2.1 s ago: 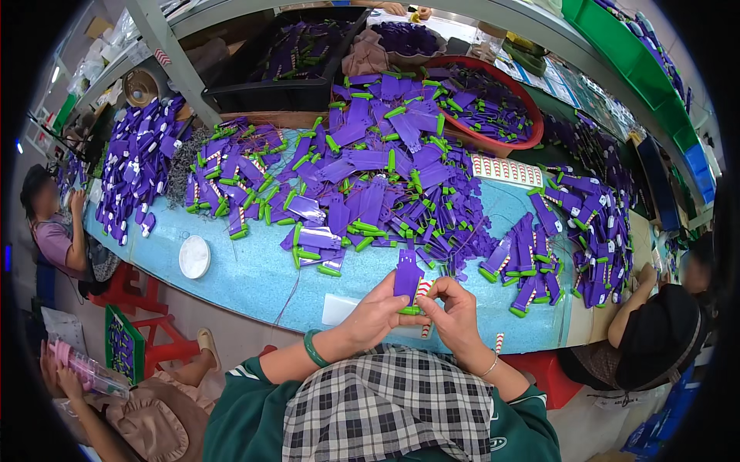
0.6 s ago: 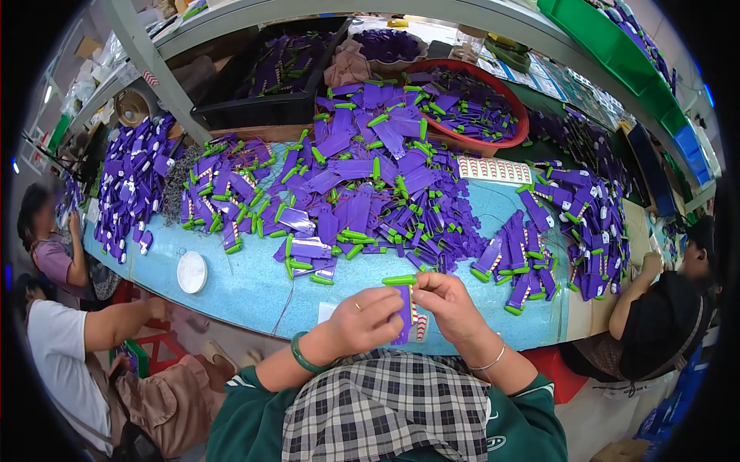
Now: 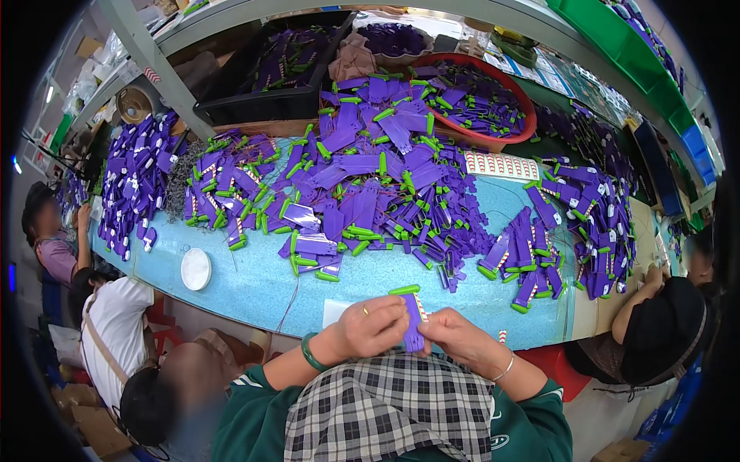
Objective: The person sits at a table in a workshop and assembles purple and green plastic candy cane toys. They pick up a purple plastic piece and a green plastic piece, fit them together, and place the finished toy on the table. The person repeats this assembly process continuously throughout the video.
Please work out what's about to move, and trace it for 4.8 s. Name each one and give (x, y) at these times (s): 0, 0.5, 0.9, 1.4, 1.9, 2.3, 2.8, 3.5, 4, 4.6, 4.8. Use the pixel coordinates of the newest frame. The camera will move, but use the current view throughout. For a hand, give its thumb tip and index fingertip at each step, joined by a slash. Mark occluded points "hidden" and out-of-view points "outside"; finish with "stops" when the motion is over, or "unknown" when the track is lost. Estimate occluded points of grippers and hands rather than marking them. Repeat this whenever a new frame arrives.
purple toy body with green end: (412, 319) (456, 270) (443, 275) (429, 290) (418, 326) (405, 328) (344, 271) (416, 295) (420, 313) (536, 237) hidden
purple toy body with green end: (313, 244) (313, 244) (313, 244) (313, 244) (313, 244) (313, 244) (313, 244) (313, 244) (313, 244) (300, 244) (295, 245)
red and white striped sticker: (422, 311) (470, 271) (454, 273) (439, 297) (422, 320) (426, 326) hidden hidden hidden hidden hidden
small green-tipped purple insert: hidden hidden (406, 246) (405, 276) (411, 319) hidden hidden hidden hidden hidden hidden
small purple cap: hidden hidden hidden hidden hidden hidden (458, 271) (437, 300) (427, 308) hidden hidden
left hand: (399, 321)/(402, 318) (415, 254)/(402, 244) (405, 257)/(398, 243) (403, 285)/(402, 268) (406, 322)/(407, 316) (412, 336)/(409, 326) (355, 265)/(357, 259) (420, 297)/(422, 297) (428, 316)/(424, 311) (327, 257)/(322, 235) (313, 248)/(312, 236)
right hand: (419, 324)/(417, 348) (457, 281)/(455, 271) (443, 290)/(442, 266) (435, 300)/(433, 281) (425, 330)/(413, 312) (420, 334)/(418, 318) (458, 278)/(464, 267) (444, 298)/(442, 290) (430, 307)/(438, 305) (527, 241)/(533, 231) (450, 311)/(454, 293)

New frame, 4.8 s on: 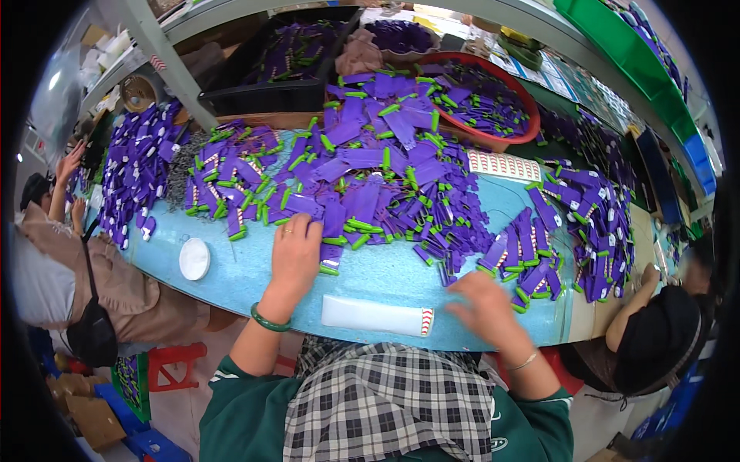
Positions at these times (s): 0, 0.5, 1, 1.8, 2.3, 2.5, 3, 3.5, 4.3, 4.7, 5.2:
purple toy body with green end: (298, 236) (397, 293) (398, 288) (407, 282) (409, 284) (408, 286) (406, 288) (411, 297) (408, 305) (421, 318) (422, 310)
red and white striped sticker: (427, 322) (418, 320) (422, 289) (423, 289) (429, 291) (425, 292) (424, 295) (426, 299) (421, 300) (434, 318) (435, 306)
left hand: (316, 240)/(315, 228) (405, 302)/(408, 288) (413, 301)/(416, 297) (411, 300)/(422, 272) (411, 304)/(423, 275) (410, 305)/(423, 276) (416, 308)/(425, 283) (421, 310)/(428, 296) (408, 308)/(406, 303) (406, 323)/(410, 331) (407, 308)/(410, 309)
right hand: (450, 308)/(455, 291) (421, 310)/(423, 305) (425, 297)/(430, 288) (418, 300)/(425, 297) (422, 302)/(432, 300) (419, 304)/(429, 301) (418, 305)/(428, 303) (425, 303)/(436, 304) (432, 291)/(420, 281) (420, 296)/(421, 305) (449, 318)/(443, 329)

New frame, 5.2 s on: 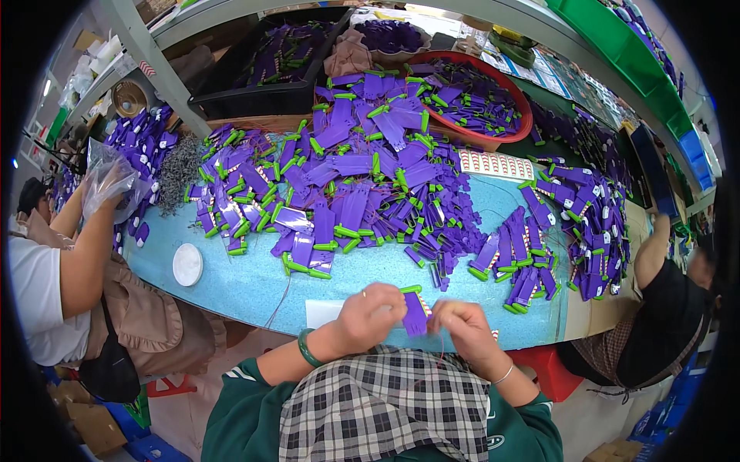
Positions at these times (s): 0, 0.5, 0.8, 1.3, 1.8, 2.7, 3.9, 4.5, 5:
purple toy body with green end: (413, 312) (449, 278) (426, 296) (427, 307) (400, 317) (371, 274) (395, 297) (520, 239) hidden
nearly empty white sticker sheet: (358, 315) (358, 315) (358, 315) (358, 315) (358, 315) (358, 315) (358, 315) (358, 315) (370, 334)
red and white striped sticker: (425, 308) (460, 278) (438, 296) (436, 306) (413, 323) hidden (401, 305) hidden hidden
small green-tipped purple insert: hidden (415, 238) (410, 280) (399, 296) hidden hidden hidden hidden hidden
small purple cap: hidden hidden hidden hidden hidden (451, 266) (398, 276) hidden hidden
left hand: (398, 310)/(401, 311) (410, 261)/(419, 254) (404, 283)/(408, 274) (396, 302)/(401, 291) (406, 328)/(410, 320) (376, 274)/(382, 272) (401, 285)/(411, 296) (337, 233)/(322, 203) (298, 231)/(295, 217)
right hand: (440, 319)/(435, 330) (453, 292)/(456, 271) (433, 308)/(438, 286) (439, 319)/(430, 299) (417, 336)/(413, 321) (456, 269)/(459, 262) (455, 284)/(430, 277) (512, 255)/(519, 233) (424, 332)/(420, 320)

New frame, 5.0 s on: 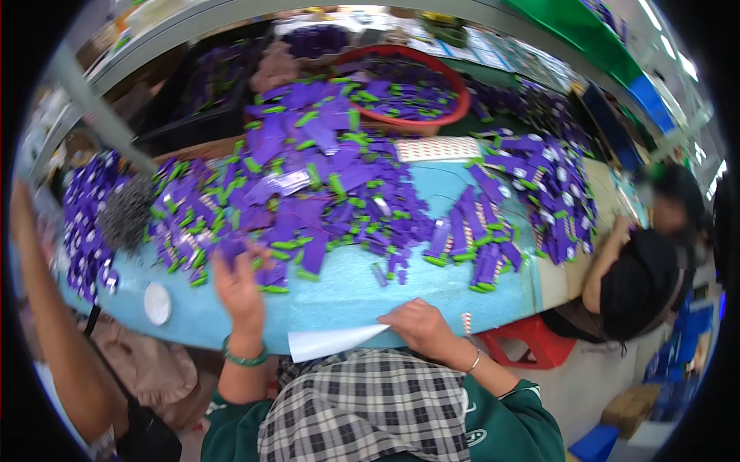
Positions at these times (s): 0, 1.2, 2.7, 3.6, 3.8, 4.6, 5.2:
purple toy body with green end: (235, 253) (284, 273) (328, 311) (328, 302) (316, 297) (342, 289) (343, 289)
sheet of red-striped stickers: (438, 149) (428, 151) (378, 307) (377, 324) (383, 324) stops
red and white striped sticker: hidden hidden hidden hidden (364, 308) (362, 288) (364, 290)
left hand: (245, 253)/(241, 240) (289, 273)/(294, 263) (348, 308)/(345, 308) (341, 303)/(344, 300) (328, 299)/(327, 291) (345, 300)/(352, 274) (347, 305)/(355, 276)
right hand: (393, 329)/(386, 318) (442, 157)/(437, 144) (415, 309)/(430, 310) (362, 317)/(367, 310) (368, 292)/(370, 287) (360, 299)/(365, 296) (360, 301)/(367, 296)

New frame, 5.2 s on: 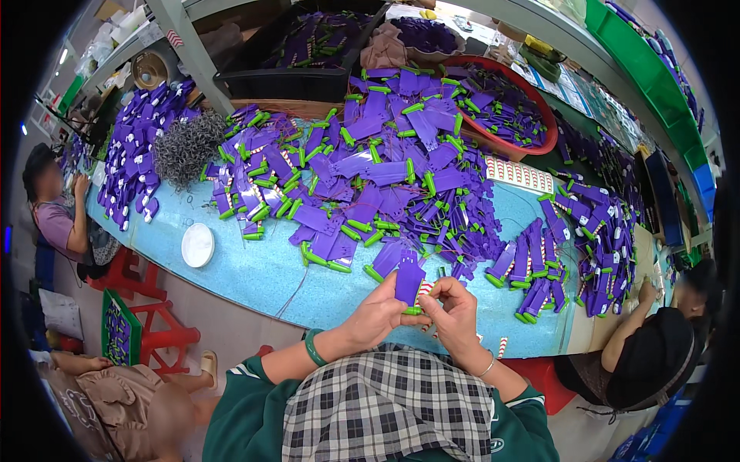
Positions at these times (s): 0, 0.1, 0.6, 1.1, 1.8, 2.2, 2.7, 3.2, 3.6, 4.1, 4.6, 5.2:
purple toy body with green end: (408, 283) (408, 283) (413, 290) (420, 307) (417, 310) (424, 326) (457, 291) (447, 294) (439, 313) (421, 326) (348, 256) (413, 292)
red and white striped sticker: (425, 290) (425, 290) (429, 297) (414, 306) (427, 310) (437, 327) (449, 311) (459, 297) (449, 310) (433, 326) (363, 261) hidden
small green-tipped purple insert: hidden hidden hidden hidden hidden hidden (425, 262) (421, 281) (418, 299) hidden hidden hidden
small purple cap: hidden hidden hidden hidden hidden hidden hidden hidden hidden hidden (461, 285) (438, 305)
left hand: (409, 300)/(422, 274) (411, 301)/(424, 274) (422, 308)/(431, 289) (422, 289)/(422, 324) (406, 314)/(409, 319) (409, 328)/(411, 331) (437, 302)/(435, 290) (414, 283)/(421, 275) (413, 306)/(422, 295) (427, 337)/(432, 324) (362, 256)/(361, 242) (431, 297)/(427, 288)
right hand: (419, 299)/(427, 296) (418, 300)/(426, 297) (427, 299)/(437, 305) (405, 316)/(409, 294) (428, 292)/(425, 292) (418, 305)/(418, 325) (456, 306)/(454, 297) (453, 310)/(459, 286) (450, 323)/(443, 305) (440, 340)/(437, 320) (458, 293)/(467, 285) (442, 312)/(445, 298)

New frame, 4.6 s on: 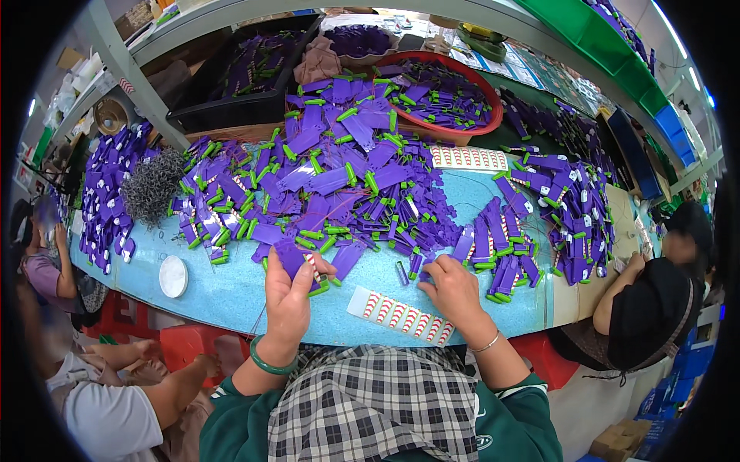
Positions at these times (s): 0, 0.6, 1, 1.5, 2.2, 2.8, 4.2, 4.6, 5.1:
purple toy body with green end: (297, 264) (372, 290) (388, 308) (390, 313) hidden hidden hidden hidden hidden
purple toy body with green end: (346, 261) (346, 261) (346, 261) (346, 261) (342, 273) (349, 294) (362, 287) (362, 288) (368, 294)
small purple cap: (424, 276) (399, 299) (395, 299) (392, 309) hidden hidden hidden hidden hidden
left hand: (310, 262)/(308, 250) (390, 292)/(385, 284) (400, 311)/(397, 307) (401, 315)/(399, 319) (341, 281)/(343, 266) (362, 302)/(367, 297) (366, 308)/(375, 274) (367, 312)/(377, 275) (379, 309)/(385, 290)
right hand: (423, 284)/(431, 275) (404, 305)/(404, 291) (403, 303)/(405, 296) (394, 305)/(400, 303) (378, 307)/(386, 293) (387, 300)/(386, 294) (377, 302)/(385, 298) (377, 302)/(387, 300) (385, 298)/(396, 303)

